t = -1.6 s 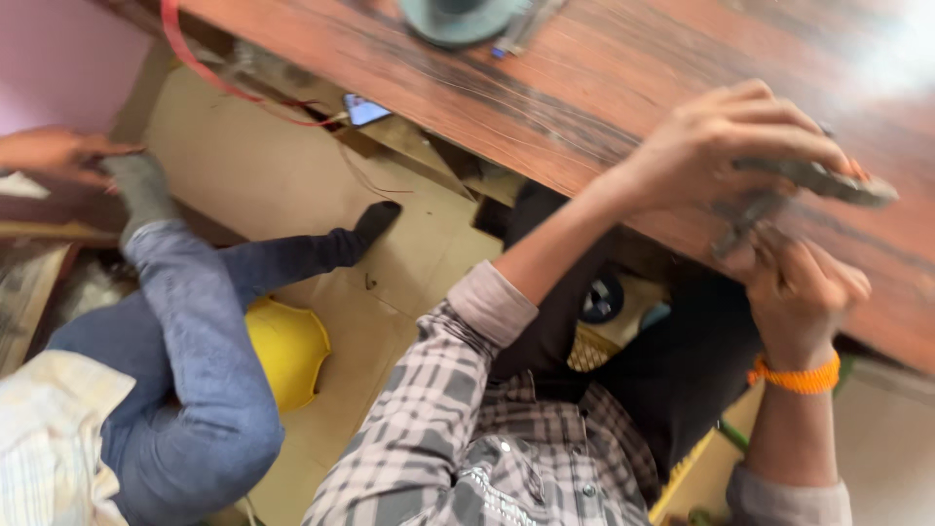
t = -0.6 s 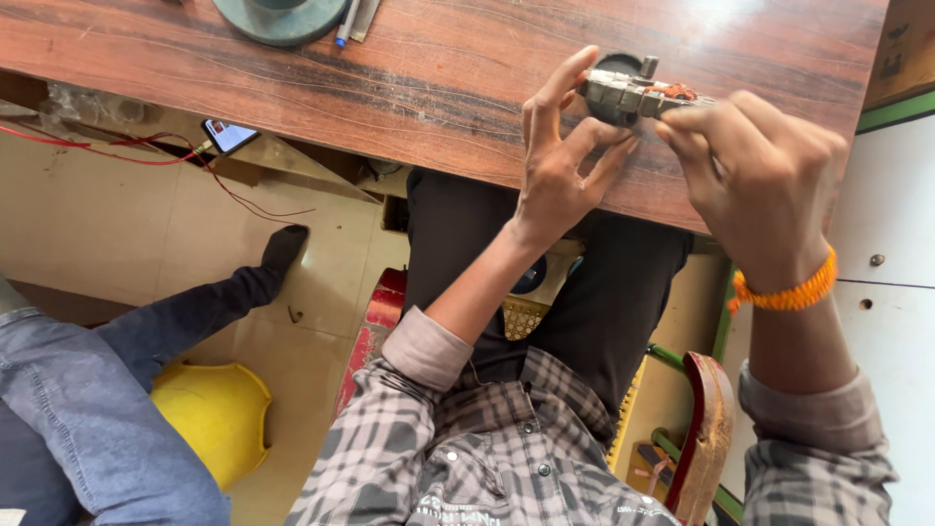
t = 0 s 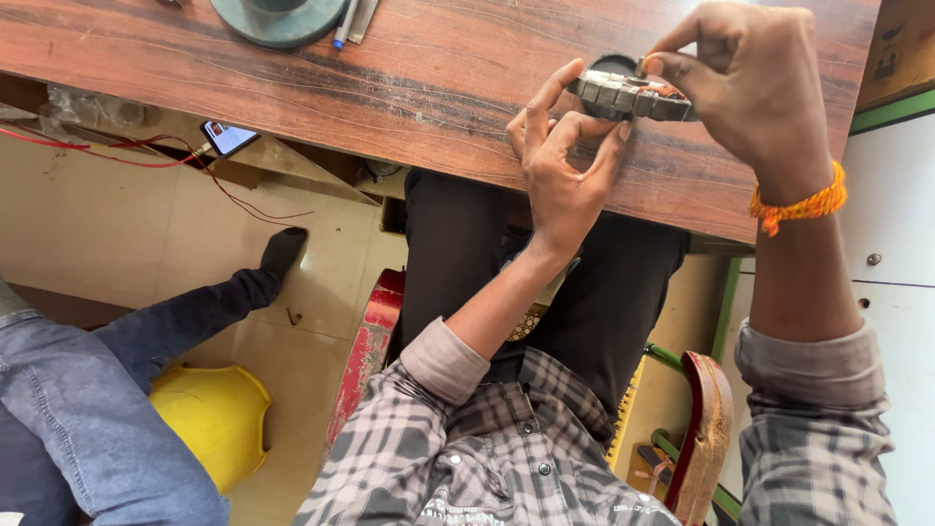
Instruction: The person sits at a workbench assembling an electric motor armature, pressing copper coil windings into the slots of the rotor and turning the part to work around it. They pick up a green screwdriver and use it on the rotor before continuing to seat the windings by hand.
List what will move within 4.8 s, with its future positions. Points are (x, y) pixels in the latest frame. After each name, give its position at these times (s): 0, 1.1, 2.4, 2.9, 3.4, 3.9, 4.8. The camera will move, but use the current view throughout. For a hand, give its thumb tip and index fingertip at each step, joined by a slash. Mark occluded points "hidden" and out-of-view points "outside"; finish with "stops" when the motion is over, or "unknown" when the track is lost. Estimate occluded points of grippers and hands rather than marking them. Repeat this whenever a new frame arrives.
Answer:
thin copper wire strand: (641, 70) hidden hidden hidden hidden hidden (659, 57)
left hand: (627, 133)/(619, 135) (639, 136)/(657, 88) (621, 124)/(653, 84) (624, 118)/(652, 86) (606, 152)/(637, 134) (625, 141)/(616, 131) (632, 121)/(617, 118)
right hand: (649, 62)/(657, 49) (642, 149)/(649, 140) (621, 169)/(618, 166) (616, 169)/(615, 166) (619, 175)/(615, 165) (676, 167)/(675, 156) (673, 43)/(676, 39)

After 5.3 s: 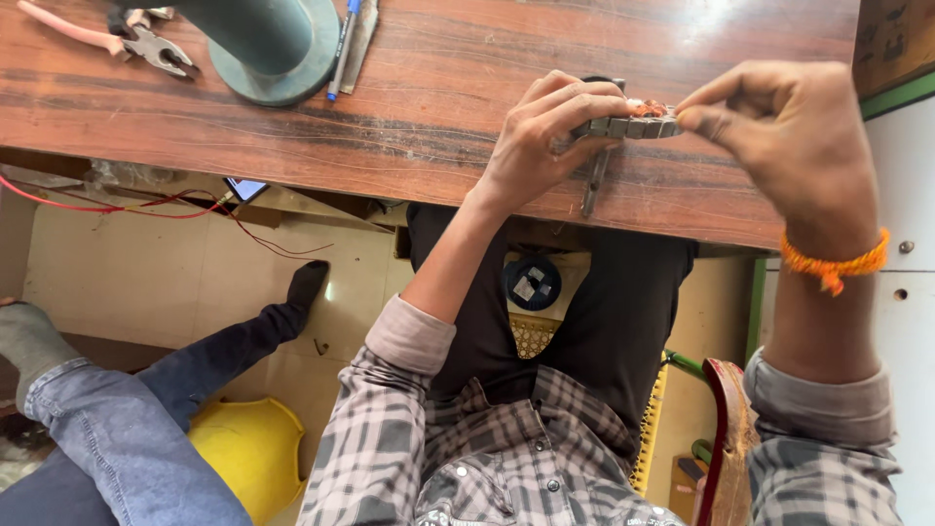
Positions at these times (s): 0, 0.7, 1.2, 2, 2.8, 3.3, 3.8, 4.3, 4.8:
thin copper wire strand: (672, 113) hidden hidden hidden hidden hidden (633, 175) (611, 91) (657, 83)
left hand: (618, 148)/(631, 105) (608, 174)/(631, 162) (606, 173)/(605, 163) (610, 146)/(601, 138) (621, 152)/(639, 100) (604, 174)/(631, 155) (612, 167)/(596, 160) (606, 149)/(596, 150) (639, 149)/(636, 113)
right hand: (683, 114)/(683, 109) (624, 193)/(621, 185) (669, 183)/(672, 187) (665, 65)/(677, 60) (643, 159)/(645, 151) (613, 202)/(613, 197) (651, 180)/(661, 182) (627, 83)/(628, 78) (677, 66)/(682, 58)

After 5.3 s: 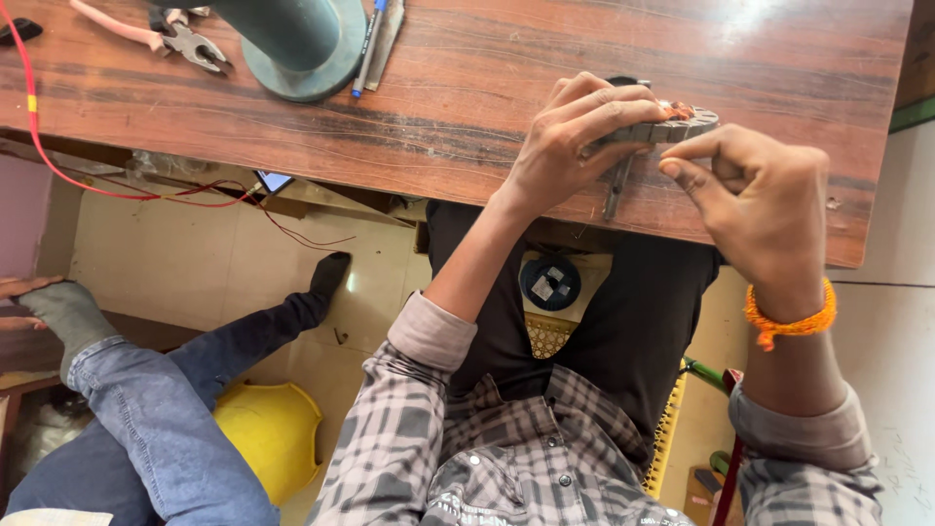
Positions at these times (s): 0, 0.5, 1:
left hand: (645, 153)/(659, 108) (615, 138)/(647, 105) (605, 145)/(639, 110)
right hand: (678, 159)/(681, 151) (640, 175)/(636, 166) (629, 175)/(625, 161)

